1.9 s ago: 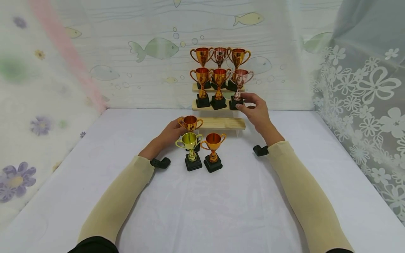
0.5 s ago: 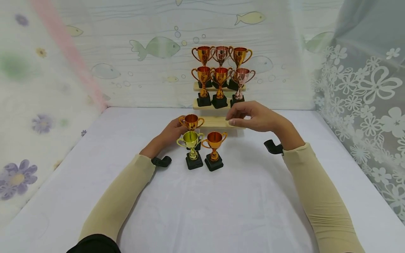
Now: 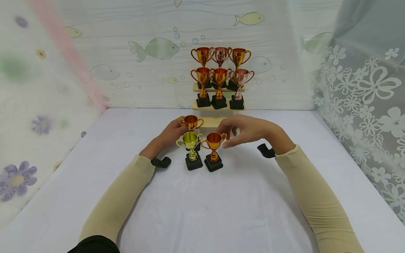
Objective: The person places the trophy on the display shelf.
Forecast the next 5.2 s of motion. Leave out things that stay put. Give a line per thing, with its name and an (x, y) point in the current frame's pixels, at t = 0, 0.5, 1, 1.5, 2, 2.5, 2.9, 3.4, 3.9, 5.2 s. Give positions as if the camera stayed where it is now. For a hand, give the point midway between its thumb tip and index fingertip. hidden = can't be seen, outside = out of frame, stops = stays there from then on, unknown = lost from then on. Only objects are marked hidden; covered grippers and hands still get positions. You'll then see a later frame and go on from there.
orange-gold trophy with black base: (214, 151) (214, 151) (214, 151) (213, 151) (213, 151) (216, 148) (217, 145) (220, 138) (222, 132) (227, 127)
right hand: (219, 142) (215, 147) (212, 149) (207, 148) (208, 149) (211, 148) (213, 144) (214, 133) (217, 128) (224, 126)

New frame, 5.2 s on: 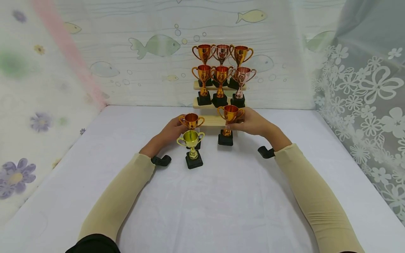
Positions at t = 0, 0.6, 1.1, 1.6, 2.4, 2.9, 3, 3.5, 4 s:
orange-gold trophy with black base: (228, 126) (231, 123) (234, 118) (236, 115) (240, 111) (241, 111) (241, 111) (237, 113) (243, 106)
right hand: (225, 125) (227, 124) (229, 117) (233, 115) (237, 111) (237, 110) (237, 111) (235, 112) (240, 105)

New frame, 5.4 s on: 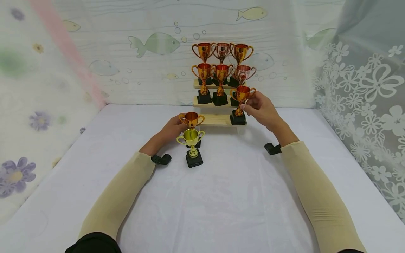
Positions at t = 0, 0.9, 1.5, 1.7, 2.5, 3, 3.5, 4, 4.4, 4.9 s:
right hand: (242, 103) (269, 83) (240, 99) (233, 105) (220, 120) (216, 125) (210, 133) (206, 139) (203, 140) (204, 145)

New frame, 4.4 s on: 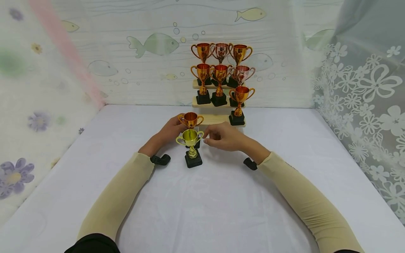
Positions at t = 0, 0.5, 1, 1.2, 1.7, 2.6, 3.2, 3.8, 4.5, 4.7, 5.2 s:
yellow-gold trophy with black base: (192, 148) (192, 148) (192, 148) (192, 148) (192, 148) (192, 148) (191, 148) (191, 149) (193, 149) (195, 147) (199, 143)
right hand: (203, 141) (203, 145) (201, 145) (200, 146) (195, 148) (195, 152) (194, 154) (192, 152) (195, 151) (197, 148) (199, 144)

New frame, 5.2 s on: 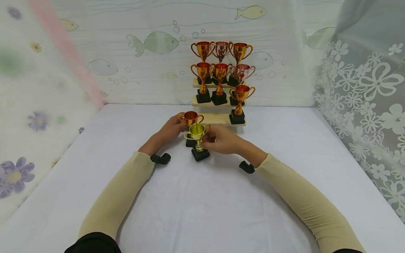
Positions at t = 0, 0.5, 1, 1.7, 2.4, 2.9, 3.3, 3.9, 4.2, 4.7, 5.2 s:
right hand: (199, 143) (199, 143) (198, 142) (199, 144) (203, 141) (210, 143) (216, 147) (209, 150) (205, 150) (200, 154) (193, 158)

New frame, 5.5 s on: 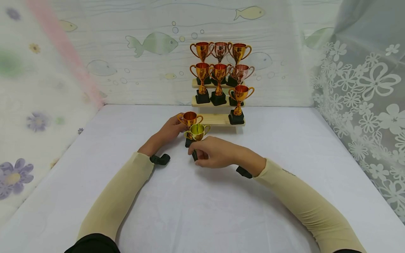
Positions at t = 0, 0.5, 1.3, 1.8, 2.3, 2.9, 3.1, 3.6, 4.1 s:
yellow-gold trophy with black base: (199, 142) (199, 142) (198, 142) (198, 141) (200, 139) (206, 135) (208, 130) (209, 124) (209, 125)
right hand: (191, 159) (191, 161) (191, 161) (191, 158) (193, 156) (200, 148) (205, 144) (210, 140) (207, 134)

